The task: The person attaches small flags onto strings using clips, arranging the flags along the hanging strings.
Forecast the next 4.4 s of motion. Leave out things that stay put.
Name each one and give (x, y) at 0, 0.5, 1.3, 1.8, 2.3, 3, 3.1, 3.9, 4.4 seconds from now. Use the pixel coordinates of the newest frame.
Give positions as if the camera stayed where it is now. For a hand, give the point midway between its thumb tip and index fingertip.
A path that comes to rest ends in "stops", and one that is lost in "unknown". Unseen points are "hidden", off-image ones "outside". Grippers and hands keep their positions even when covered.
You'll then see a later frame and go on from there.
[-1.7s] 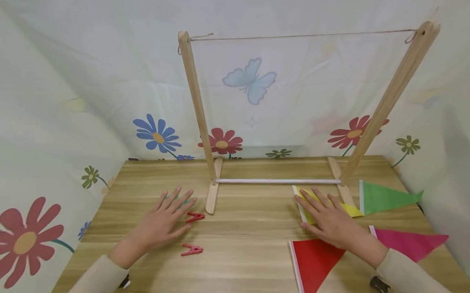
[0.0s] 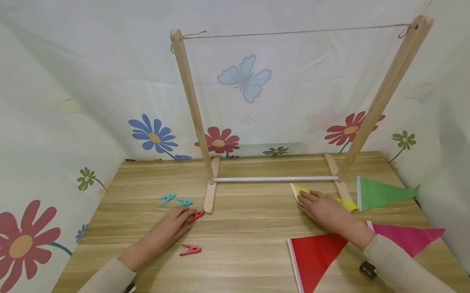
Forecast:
yellow triangular flag: (317, 197) (319, 197) (318, 196) (314, 196) (312, 194) (312, 187) (314, 190) (309, 182) (311, 175)
red plastic clip: (196, 216) (196, 216) (196, 211) (196, 208) (200, 200) (214, 181) (215, 178) (228, 143) (231, 105)
left hand: (191, 215) (191, 216) (191, 212) (193, 209) (196, 201) (208, 182) (209, 179) (216, 147) (220, 113)
right hand: (294, 202) (293, 202) (297, 201) (297, 200) (299, 196) (298, 187) (299, 184) (292, 161) (292, 153)

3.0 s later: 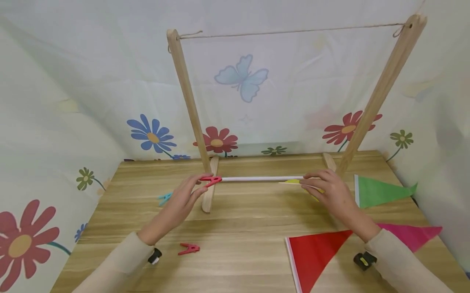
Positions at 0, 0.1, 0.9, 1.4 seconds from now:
yellow triangular flag: (310, 186) (312, 189) (306, 180) (308, 174)
red plastic clip: (211, 181) (213, 177) (225, 141) (227, 104)
left hand: (206, 181) (207, 179) (213, 147) (216, 112)
right hand: (296, 186) (296, 183) (290, 160) (289, 153)

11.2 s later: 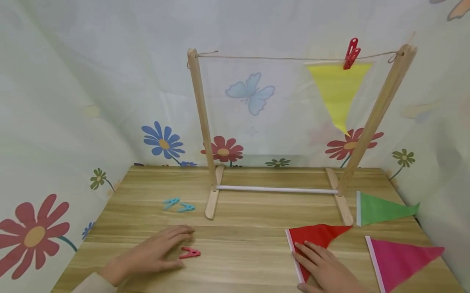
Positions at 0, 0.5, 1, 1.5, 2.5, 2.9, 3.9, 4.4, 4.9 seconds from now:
red triangular flag: (311, 245) (311, 225) (308, 215) (308, 215) (310, 211) (312, 212) (310, 209) stops
red plastic clip: (190, 253) (193, 249) (197, 236) stops
left hand: (186, 246) (186, 244) (190, 232) stops
right hand: (287, 267) (291, 244) (292, 233) (291, 234) (295, 222) (290, 227) (293, 228) (297, 221) (298, 216)

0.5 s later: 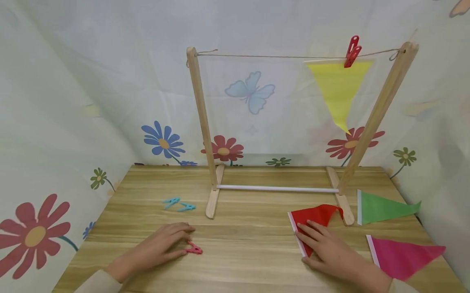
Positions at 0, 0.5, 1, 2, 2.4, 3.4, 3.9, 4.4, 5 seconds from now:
red triangular flag: (311, 225) (309, 214) (309, 214) (310, 210) (312, 211) (311, 209) (309, 209) (311, 206) (308, 203)
red plastic clip: (194, 249) (198, 235) (197, 235) (197, 235) (197, 235) (197, 235) (197, 234) (198, 233) (200, 221)
left hand: (187, 243) (190, 231) (191, 231) (191, 232) (191, 231) (192, 230) (191, 230) (191, 230) (192, 220)
right hand: (292, 243) (292, 232) (291, 233) (295, 221) (291, 226) (294, 227) (298, 221) (298, 215) (300, 207)

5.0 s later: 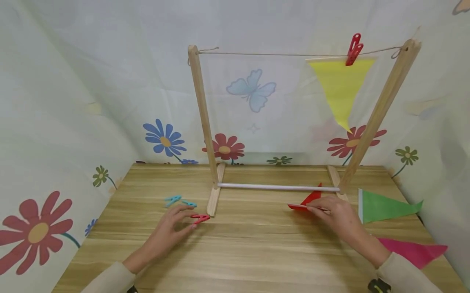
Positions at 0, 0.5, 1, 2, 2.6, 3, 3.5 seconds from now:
red triangular flag: (308, 202) (304, 199) (300, 196) (298, 186) (298, 185) (295, 178) (290, 172)
red plastic clip: (201, 219) (208, 203) (213, 190) (224, 175) (230, 172) (237, 154) (241, 132)
left hand: (193, 218) (202, 202) (207, 191) (219, 174) (221, 169) (227, 152) (230, 132)
right hand: (300, 206) (301, 200) (301, 194) (298, 179) (298, 176) (295, 169) (289, 162)

